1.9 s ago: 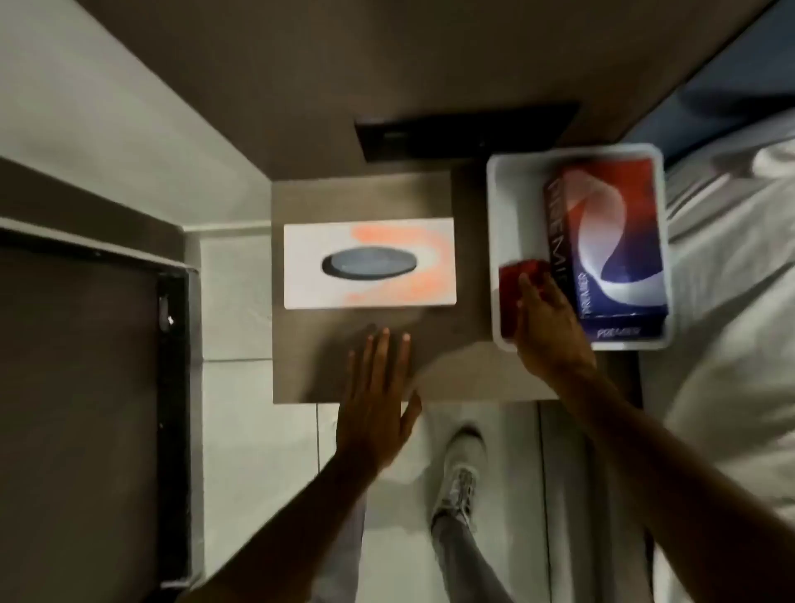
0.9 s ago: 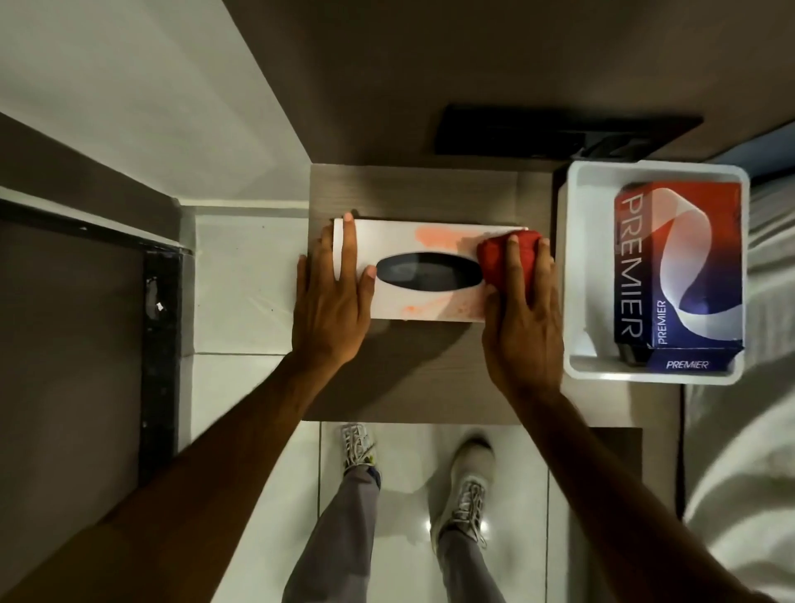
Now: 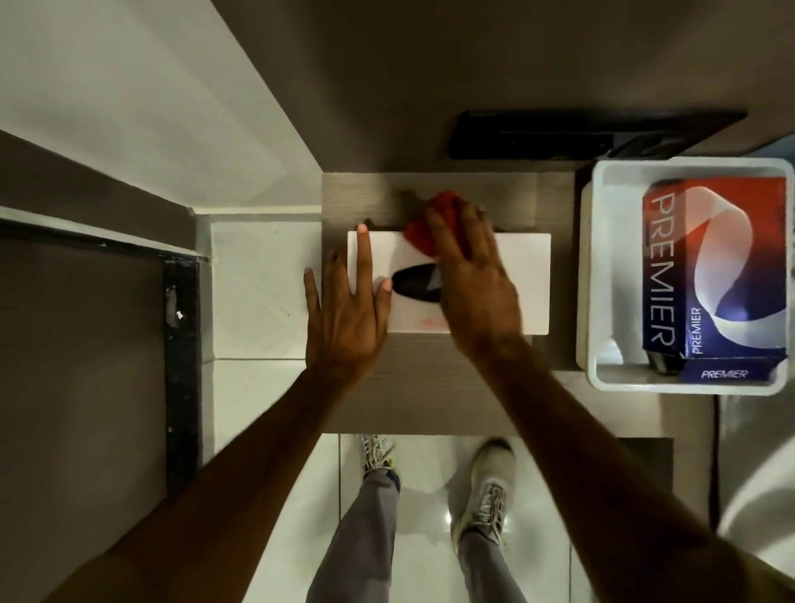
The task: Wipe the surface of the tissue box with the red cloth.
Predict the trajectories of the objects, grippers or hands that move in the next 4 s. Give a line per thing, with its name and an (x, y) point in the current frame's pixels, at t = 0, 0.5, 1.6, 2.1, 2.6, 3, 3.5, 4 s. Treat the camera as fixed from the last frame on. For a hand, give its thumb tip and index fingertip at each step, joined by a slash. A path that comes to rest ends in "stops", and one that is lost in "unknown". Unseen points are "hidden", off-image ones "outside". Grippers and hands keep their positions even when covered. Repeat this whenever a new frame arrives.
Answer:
red cloth: (437, 225) (422, 294) (464, 234) (435, 223) (443, 221) (533, 251) (531, 305) (625, 318)
right hand: (431, 279)/(439, 209) (439, 357)/(424, 285) (464, 292)/(473, 223) (419, 239)/(440, 210) (415, 247)/(444, 208) (515, 275)/(544, 228) (531, 348)/(537, 289) (614, 334)/(637, 318)

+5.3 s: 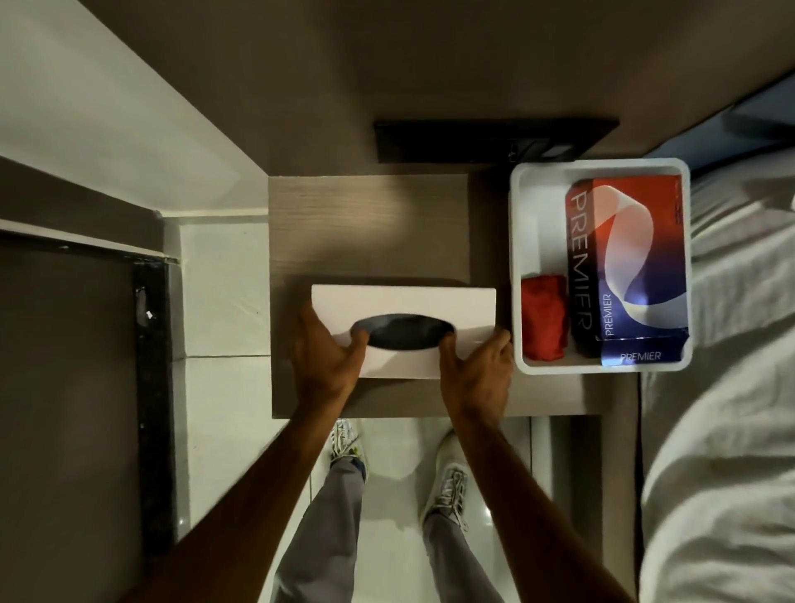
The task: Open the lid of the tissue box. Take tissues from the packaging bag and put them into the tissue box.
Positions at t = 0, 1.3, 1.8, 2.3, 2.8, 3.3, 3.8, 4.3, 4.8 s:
white tissue box lid with oval slot: (402, 332) (398, 318) (404, 410) (400, 370) stops
red and blue Premier tissue package: (629, 269) (629, 269) (629, 269) (629, 269) (629, 269) (621, 263) (654, 257) (694, 269) (683, 271)
stack of white tissues: hidden hidden hidden hidden hidden hidden (683, 329) (751, 287) (732, 309)
left hand: (366, 325)/(313, 297) (362, 315)/(311, 291) (362, 409)/(312, 385) (361, 372)/(320, 355) (348, 364)/(312, 334) (593, 371)/(591, 344) (716, 344)/(671, 266) (701, 284)/(744, 231) (694, 299)/(720, 281)
right hand: (448, 330)/(494, 328) (442, 316)/(483, 309) (447, 406)/(493, 383) (440, 364)/(484, 348) (560, 358)/(582, 332) (600, 346)/(661, 307) (727, 329)/(718, 301) outside outside

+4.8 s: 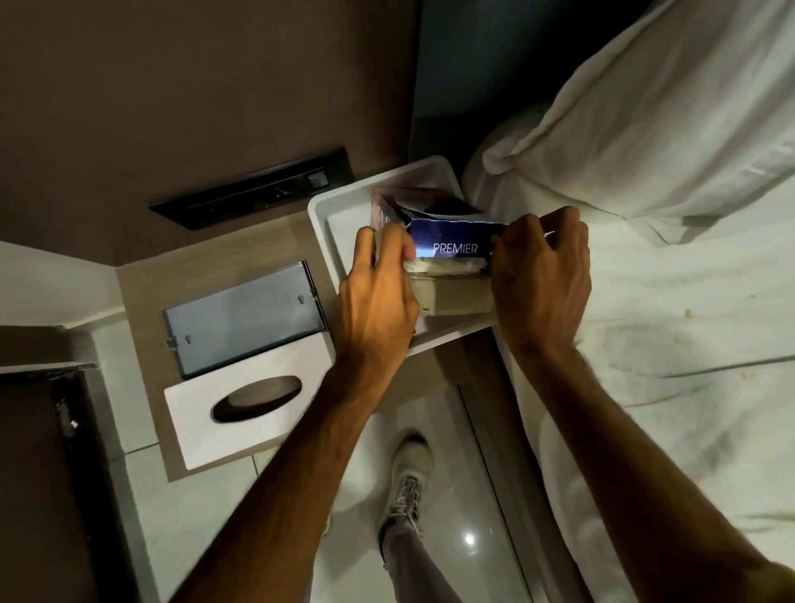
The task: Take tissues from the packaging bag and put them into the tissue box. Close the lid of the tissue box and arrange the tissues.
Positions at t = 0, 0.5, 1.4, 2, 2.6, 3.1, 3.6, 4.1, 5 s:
white tissue box lid with oval slot: (256, 399) (256, 399) (256, 399) (256, 399) (256, 399) (256, 399) (256, 399) (254, 399) (221, 314)
red and blue Premier tissue package: (442, 244) (442, 241) (435, 224) (433, 231) (407, 241) stops
stack of white tissues: (443, 265) (439, 261) (441, 232) (424, 251) (367, 301) (213, 327) (237, 317) stops
left hand: (396, 267)/(410, 248) (402, 281)/(422, 268) (401, 276)/(401, 190) (381, 251)/(367, 199) (314, 333)/(326, 323) (145, 336)/(175, 330) (188, 337)/(180, 325) (216, 413)/(190, 412) (176, 323)/(147, 325)
right hand: (496, 236)/(515, 234) (464, 269)/(465, 253) (459, 247)/(482, 193) (443, 289)/(433, 249) (354, 278)/(334, 260) (254, 300)/(253, 287) (276, 298)/(293, 274) (278, 386)/(326, 352) (245, 292)/(302, 252)

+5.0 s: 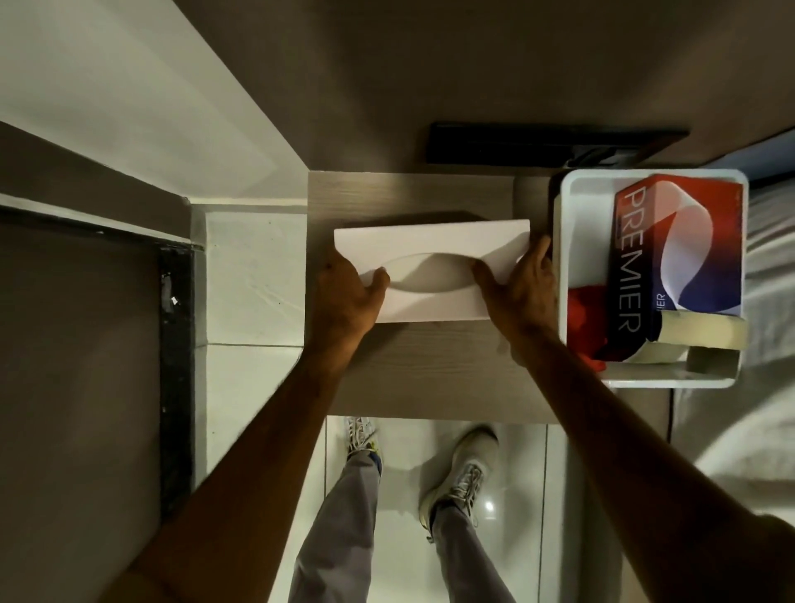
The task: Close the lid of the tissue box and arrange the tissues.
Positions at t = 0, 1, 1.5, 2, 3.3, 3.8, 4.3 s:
stack of white tissues: (430, 272) (430, 272) (430, 272) (430, 272) (420, 276) (427, 280) (414, 278)
left hand: (386, 265)/(343, 252) (390, 267)/(351, 257) (396, 268)/(347, 248) (386, 276)/(352, 263) (387, 288)/(336, 246) stops
right hand: (471, 258)/(540, 231) (477, 262)/(527, 236) (475, 264)/(541, 232) (468, 267)/(478, 241) (440, 271)/(445, 255) (456, 297)/(461, 267) (424, 296)/(432, 282)

